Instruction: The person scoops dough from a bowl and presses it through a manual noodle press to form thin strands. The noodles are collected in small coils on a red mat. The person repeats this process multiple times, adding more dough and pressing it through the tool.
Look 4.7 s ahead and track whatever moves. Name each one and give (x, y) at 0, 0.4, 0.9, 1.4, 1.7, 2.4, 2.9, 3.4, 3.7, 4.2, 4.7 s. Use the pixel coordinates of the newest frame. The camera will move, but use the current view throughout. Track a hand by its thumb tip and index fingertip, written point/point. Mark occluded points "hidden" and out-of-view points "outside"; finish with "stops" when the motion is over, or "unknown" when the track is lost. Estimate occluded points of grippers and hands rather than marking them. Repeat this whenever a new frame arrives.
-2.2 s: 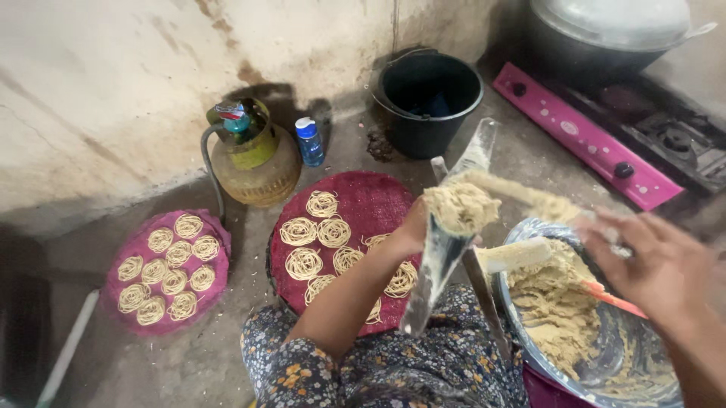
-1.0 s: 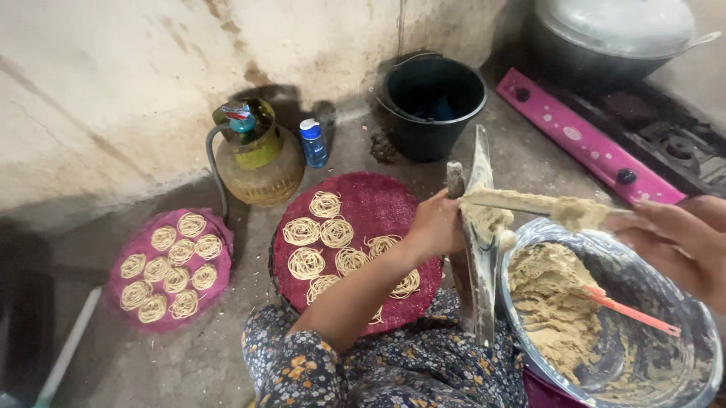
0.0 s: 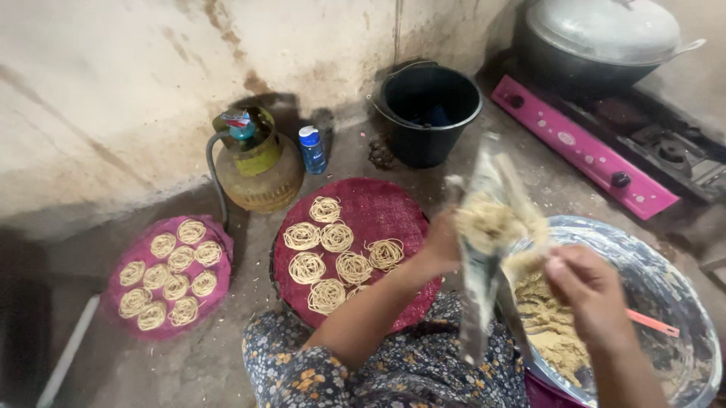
noodle press barrel with wooden handles: (482, 241) (463, 231) (487, 235) (487, 241) (455, 218) (394, 232) (379, 258) (345, 289) (249, 328) (222, 352) (394, 286)
wooden T-shaped press plunger: (510, 283) (491, 250) (505, 264) (501, 291) (484, 280) (471, 287) (452, 227) (357, 270) (254, 323) (174, 379) (455, 272)
dough-covered knife: (535, 227) (550, 242) (557, 245) (570, 249) (543, 295) hidden hidden hidden hidden (536, 337) (536, 337)
round tray with red mat: (355, 254) (355, 254) (355, 254) (355, 254) (355, 254) (355, 254) (355, 254) (355, 254) (355, 254) (360, 271) (366, 281)
left hand: (492, 240)/(483, 229) (465, 234)/(461, 212) (485, 238)/(487, 220) (491, 238)/(496, 220) (477, 226)/(483, 207) (399, 281)/(414, 202) (394, 287)/(399, 255) (370, 314)/(366, 269) (309, 363)/(323, 327) (292, 404)/(309, 364) (400, 333)/(413, 286)
right hand: (552, 262)/(545, 256) (581, 279)/(581, 265) (579, 274)/(584, 271) (598, 283)/(602, 276) (582, 326)/(584, 318) (529, 310)/(473, 279) (454, 307)/(473, 239) (396, 338)/(386, 262) (433, 223)/(452, 207) (435, 314)/(428, 323) (487, 347)/(463, 351)

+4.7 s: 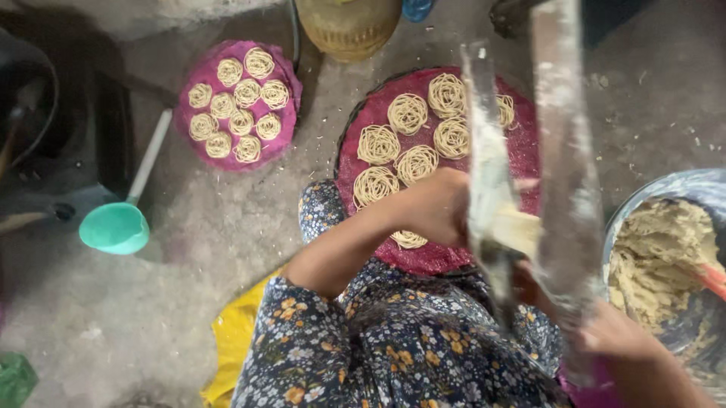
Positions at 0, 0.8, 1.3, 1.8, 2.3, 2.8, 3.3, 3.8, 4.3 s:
noodle press barrel with wooden handles: (492, 198) (530, 216) (535, 236) (523, 229) (522, 244) (565, 202) (550, 171) (514, 179) (517, 160)
wooden T-shaped press plunger: (567, 198) (584, 212) (596, 240) (576, 253) (578, 272) (623, 227) (614, 155) (551, 160) (566, 165)
left hand: (479, 252)/(517, 206) (469, 51)/(512, 73) (463, 53)/(505, 91) (452, 62)/(487, 109) (553, 198)/(556, 203) (522, 218)/(517, 219) outside (432, 9)/(495, 2) outside
right hand: (569, 293)/(533, 284) (633, 298)/(584, 270) (657, 353)/(638, 307) (630, 357)/(607, 303) (613, 368)/(598, 298) (631, 333)/(624, 283) (643, 269)/(599, 232) (603, 227)/(576, 229) (608, 237)/(601, 232)

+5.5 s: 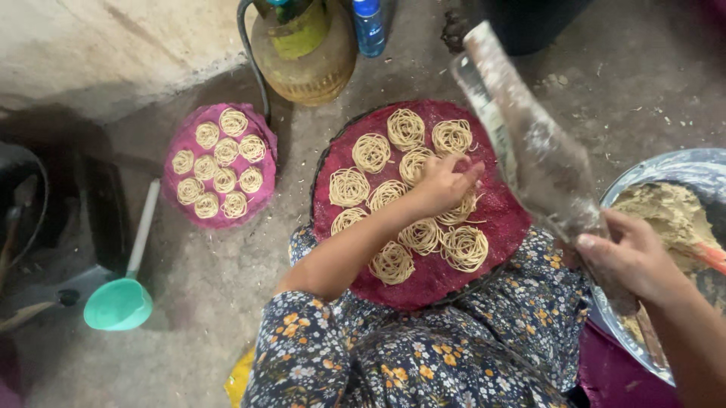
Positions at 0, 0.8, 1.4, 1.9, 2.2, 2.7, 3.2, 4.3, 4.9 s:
noodle press barrel with wooden handles: (505, 170) (511, 156) (501, 155) (493, 162) (512, 166) (520, 156) (595, 162) (545, 219) (424, 232)
wooden T-shaped press plunger: (544, 159) (542, 140) (539, 151) (533, 160) (553, 168) (556, 150) (633, 124) (617, 153) (679, 361)
left hand: (474, 173)/(468, 191) (414, 11)/outside (405, 14)/outside (397, 22)/outside (441, 55)/(514, 53) (512, 143)/(513, 150) (501, 165)/(488, 124) (512, 168)/(524, 147) (396, 263)/(404, 248)
right hand: (580, 243)/(565, 230) (588, 174)/(575, 194) (593, 197)/(596, 198) (583, 212)/(581, 188) (594, 217)/(584, 203) (597, 210)/(586, 196) (657, 214)/(640, 218) (590, 174)/(597, 182) (658, 256)/(699, 219)

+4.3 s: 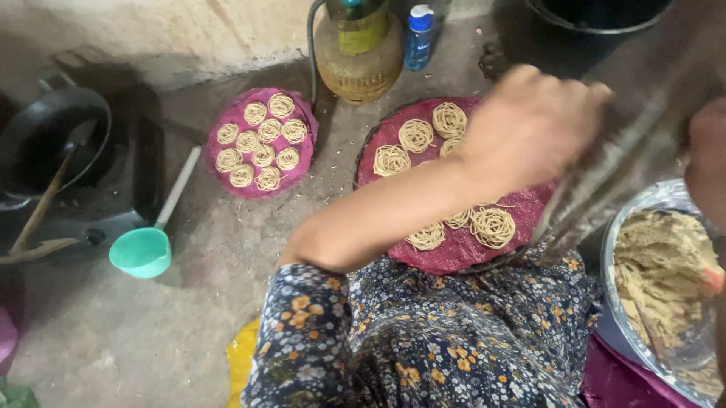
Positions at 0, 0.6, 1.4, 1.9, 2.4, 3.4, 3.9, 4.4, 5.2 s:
noodle press barrel with wooden handles: (590, 176) (478, 180) (328, 155) (341, 143) (365, 108) (347, 67) (444, 103) (618, 227) (603, 207)
wooden T-shaped press plunger: (658, 125) (708, 293) (444, 153) (443, 164) (430, 150) (415, 152) (523, 188) (628, 164) (562, 232)
dough-covered knife: (649, 317) (649, 317) (649, 317) (637, 323) (651, 301) (681, 255) (714, 281) outside outside
left hand: (570, 119)/(585, 99) (448, 206)/(456, 194) (335, 166)/(338, 130) (337, 148)/(348, 116) (349, 138)/(368, 111) (343, 130)/(340, 111) (456, 138)/(468, 114) (633, 223)/(640, 197) (594, 186)/(595, 167)
right hand: (633, 140)/(636, 155) (693, 200)/outside (629, 282)/(660, 298) (619, 341)/(631, 343) unknown

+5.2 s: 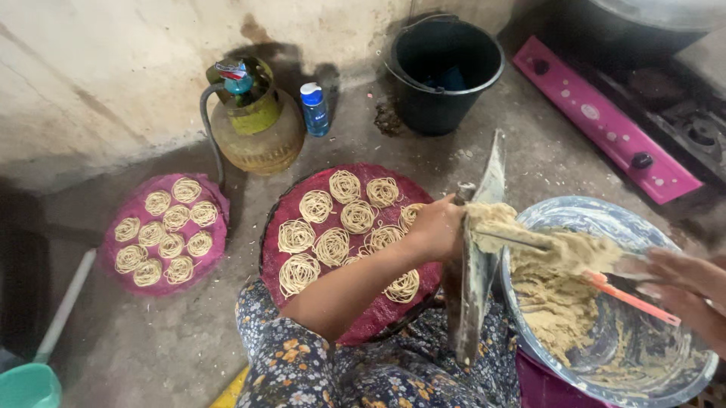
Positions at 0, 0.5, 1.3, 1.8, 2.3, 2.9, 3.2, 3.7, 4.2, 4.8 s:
noodle press barrel with wooden handles: (479, 249) (482, 255) (475, 232) (541, 260) (513, 227) (535, 258) (506, 225) (462, 190) (413, 201) (460, 215)
wooden T-shaped press plunger: (454, 278) (458, 279) (491, 290) (504, 287) (535, 284) (508, 281) (516, 285) (496, 258) (505, 287) (533, 226)
dough-covered knife: (573, 249) (587, 252) (589, 232) (606, 251) (638, 234) (593, 229) (576, 253) (598, 273) (571, 348) hidden
left hand: (467, 233)/(464, 215) (479, 257)/(481, 223) (485, 235)/(487, 213) (539, 245)/(540, 227) (527, 225)/(524, 212) (531, 240)/(528, 219) (512, 221)/(507, 210) (477, 197)/(477, 186) (411, 237)/(441, 206) (461, 246)/(460, 220)
right hand: (666, 288)/(652, 262) (642, 261)/(629, 234) (641, 273)/(636, 255) (667, 290)/(648, 249) (661, 281)/(663, 274) (604, 273)/(615, 268) (598, 285)/(607, 282) (618, 322)/(625, 314) (528, 300)/(467, 281) (495, 290)/(535, 226)

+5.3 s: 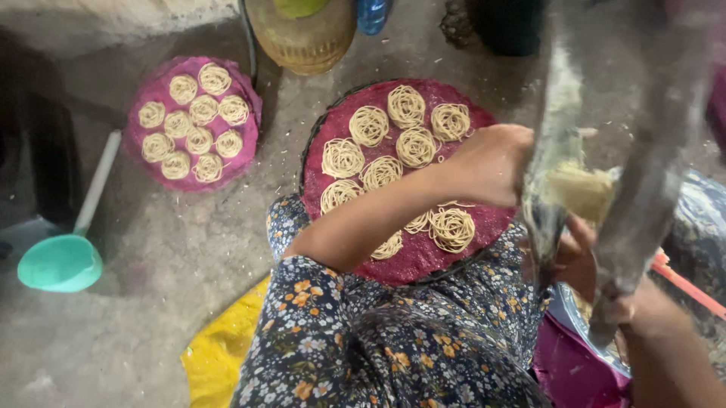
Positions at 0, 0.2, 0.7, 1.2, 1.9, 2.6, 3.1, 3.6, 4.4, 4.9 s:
noodle press barrel with wooden handles: (550, 170) (557, 207) (604, 242) (605, 224) (576, 231) (557, 290) (519, 208) (516, 218) (527, 224) (524, 207)
wooden T-shaped press plunger: (635, 193) (659, 241) hidden hidden (625, 250) (646, 305) (574, 209) (575, 229) (592, 254) (581, 242)
left hand: (536, 207)/(557, 159) (501, 179)/(545, 85) (313, 191)/(297, 177) (318, 190)/(303, 165) (288, 172)/(278, 151) (593, 200)/(669, 101) (481, 41)/(517, 68) (469, 36)/(501, 75) (481, 57)/(535, 96) (509, 199)/(501, 211)
right hand: (615, 290)/(564, 217) (595, 267)/(552, 257) (598, 260)/(572, 262) (597, 274)/(577, 281) (601, 277)/(562, 289) (606, 307)/(566, 297) (604, 282)/(571, 260) (606, 324)/(596, 289) (602, 356)/(594, 316) (579, 325)/(582, 281)

